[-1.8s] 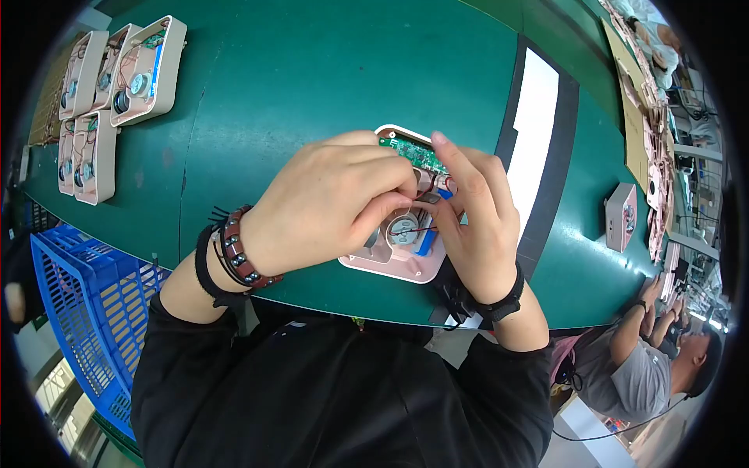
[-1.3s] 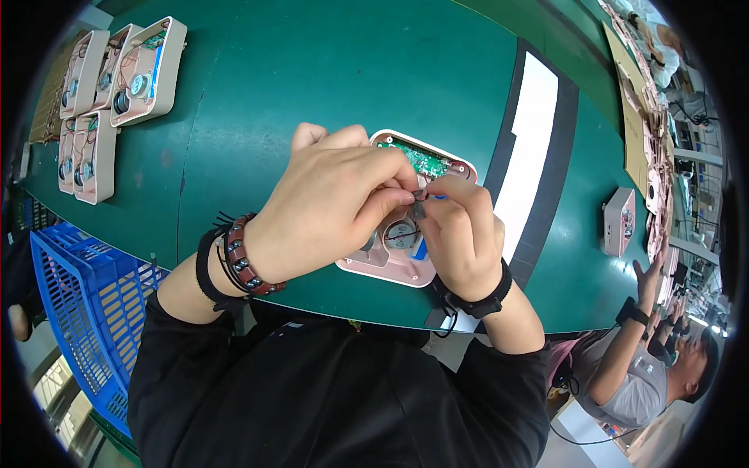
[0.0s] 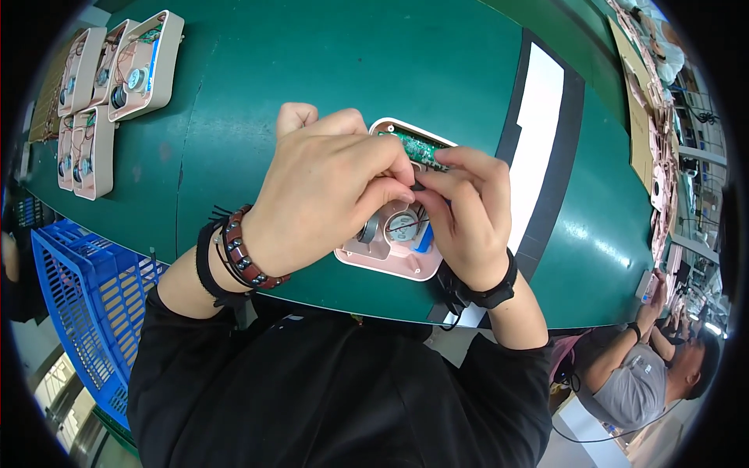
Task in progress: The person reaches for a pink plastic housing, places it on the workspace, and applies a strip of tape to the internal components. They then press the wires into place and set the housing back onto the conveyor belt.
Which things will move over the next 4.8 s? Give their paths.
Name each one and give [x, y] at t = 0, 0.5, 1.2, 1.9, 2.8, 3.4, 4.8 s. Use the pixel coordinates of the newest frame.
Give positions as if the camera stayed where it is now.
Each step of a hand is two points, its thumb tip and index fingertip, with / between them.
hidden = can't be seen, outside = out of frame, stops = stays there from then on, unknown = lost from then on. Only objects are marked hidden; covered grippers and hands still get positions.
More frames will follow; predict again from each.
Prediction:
pink plastic housing with electronics: [400, 200] [401, 198] [404, 208] [392, 202] [392, 169] [388, 168] [618, 243]
small black tape strip: [417, 186] [418, 186] [414, 201] [404, 178] hidden hidden hidden
left hand: [403, 190]/[385, 182] [400, 196]/[395, 185] [397, 200]/[392, 196] [385, 174]/[387, 174] [380, 174]/[386, 168] [371, 186]/[373, 171] [376, 8]/outside
right hand: [425, 186]/[425, 176] [426, 187]/[432, 184] [418, 191]/[426, 197] [415, 186]/[420, 178] [411, 178]/[416, 176] [410, 237]/[427, 227] [515, 145]/[526, 126]

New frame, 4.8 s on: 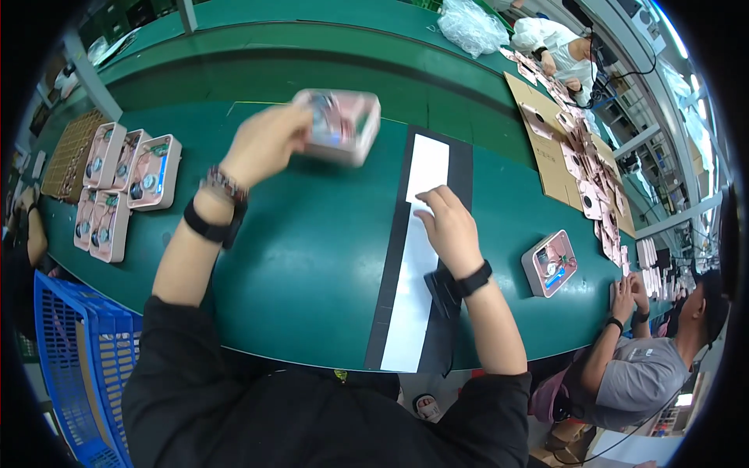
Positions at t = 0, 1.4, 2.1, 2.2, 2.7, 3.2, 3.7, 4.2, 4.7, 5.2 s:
pink plastic housing with electronics: [335, 125] [320, 271] [320, 270] [319, 269] [318, 270] stops
white backing sheet with black tape strips: [419, 248] [414, 261] [390, 254] stops
small black tape strip: hidden [449, 194] [377, 201] [364, 203] [325, 250] [327, 223] [328, 259] [327, 285] [315, 279] [317, 278]
left hand: [296, 144]/[299, 135] [311, 302]/[313, 267] [308, 301]/[310, 271] [309, 302]/[309, 273] [309, 310]/[307, 297] [310, 294]/[308, 284] [300, 288]/[300, 282] [296, 285]/[296, 281] stops
right hand: [417, 219]/[421, 201] [441, 202]/[446, 194] [368, 306]/[358, 221] [357, 303]/[345, 220] [332, 297]/[308, 247] [335, 293]/[313, 235] [336, 279]/[324, 248] [334, 282]/[324, 271] [321, 282]/[310, 239] [326, 284]/[310, 246]

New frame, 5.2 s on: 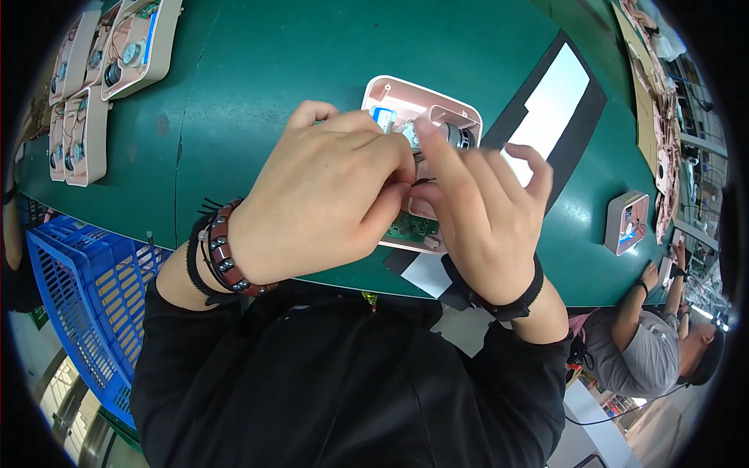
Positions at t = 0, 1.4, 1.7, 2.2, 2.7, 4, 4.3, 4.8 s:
right hand: [426, 187]/[427, 133] [417, 197]/[434, 195] [430, 193]/[441, 196] [429, 181]/[442, 168] [428, 195]/[431, 199] [416, 197]/[430, 191] [418, 191]/[430, 187] [413, 193]/[424, 178]

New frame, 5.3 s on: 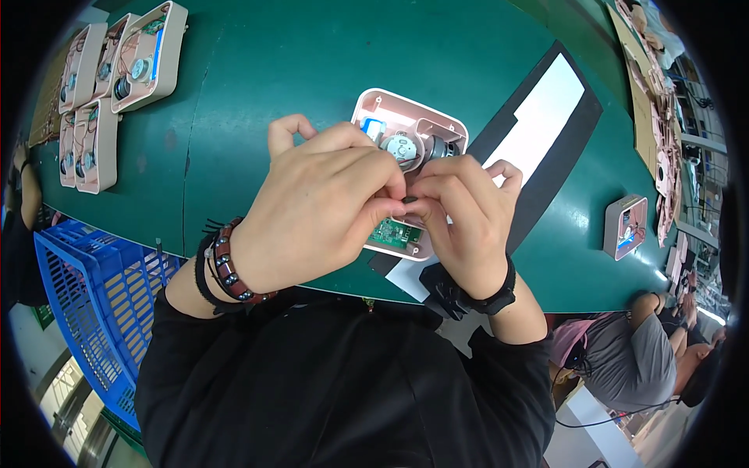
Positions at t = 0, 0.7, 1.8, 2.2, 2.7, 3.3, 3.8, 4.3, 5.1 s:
pink plastic housing with electronics: [405, 174] [404, 176] [406, 176] [405, 178] [449, 140] [628, 239] [640, 224] [637, 230] [637, 230]
pink plastic housing with electronics: hidden hidden hidden hidden hidden hidden hidden outside [412, 164]
white backing sheet with black tape strips: [506, 175] [506, 175] [506, 175] [506, 175] [506, 156] [504, 144] [493, 144] stops
left hand: [387, 204]/[383, 195] [379, 204]/[378, 203] [375, 203]/[377, 203] [379, 193]/[390, 190] [388, 303]/[418, 280] [423, 276]/[455, 238] outside outside [421, 226]/[418, 212]
right hand: [407, 200]/[418, 189] [399, 205]/[417, 204] [413, 210]/[411, 207] [411, 197]/[414, 189] [426, 201]/[438, 196] [609, 205]/[619, 197] [627, 217]/[636, 219] [499, 253]/[530, 227] [510, 284]/[519, 245]

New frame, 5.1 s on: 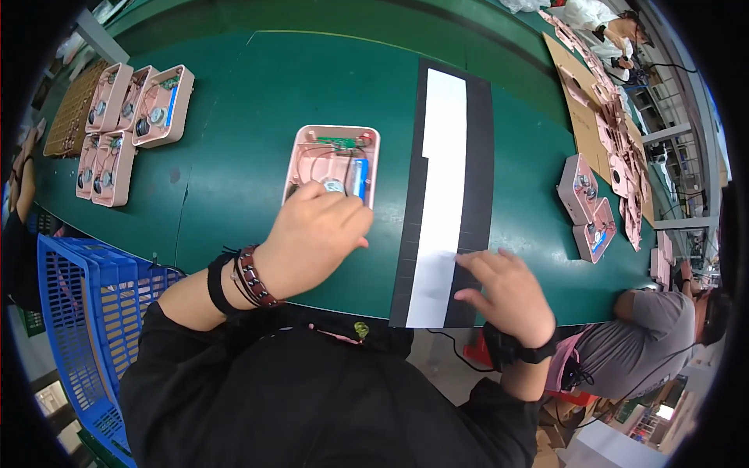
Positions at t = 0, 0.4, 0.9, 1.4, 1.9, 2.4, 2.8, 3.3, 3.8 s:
pink plastic housing with electronics: [331, 181] [343, 194] [344, 193] [341, 193] [347, 197] [349, 196] [340, 199] [348, 198] [347, 200]
white backing sheet with black tape strips: [445, 193] [453, 192] [456, 190] [453, 188] [458, 186] [456, 160] stops
small black tape strip: hidden hidden hidden [437, 173] [451, 127] [398, 96] [367, 128] [368, 128] [365, 156]
left hand: [361, 246]/[354, 230] [339, 267]/[340, 238] [309, 238]/[303, 217] [309, 203]/[303, 183] [322, 199]/[321, 185] [337, 196]/[337, 184] [318, 175]/[322, 162] [333, 190]/[329, 178] [327, 194]/[332, 184]
right hand: [457, 297]/[457, 258] [435, 175]/[441, 157] [433, 175]/[439, 162] [440, 171]/[448, 167] [436, 187]/[459, 130] [388, 193]/[389, 106] [369, 212]/[348, 139] [366, 194]/[354, 138] [373, 186]/[368, 152]

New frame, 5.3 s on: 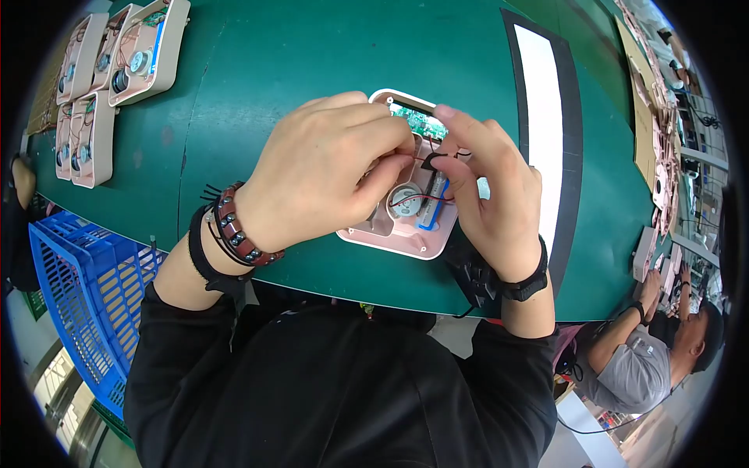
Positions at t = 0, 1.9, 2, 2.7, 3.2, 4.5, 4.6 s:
small black tape strip: [432, 161] [426, 170] [427, 170] [423, 168] [423, 163] [418, 168] [415, 161]
left hand: [386, 158]/[395, 152] [406, 173]/[410, 169] [406, 174]/[409, 169] [393, 164]/[395, 163] [399, 169]/[400, 165] [393, 164]/[396, 165] [391, 160]/[393, 161]
right hand: [443, 157]/[434, 121] [433, 174]/[443, 165] [433, 173]/[445, 163] [422, 172]/[434, 158] [429, 169]/[435, 161] [419, 177]/[430, 171] [420, 171]/[428, 164]

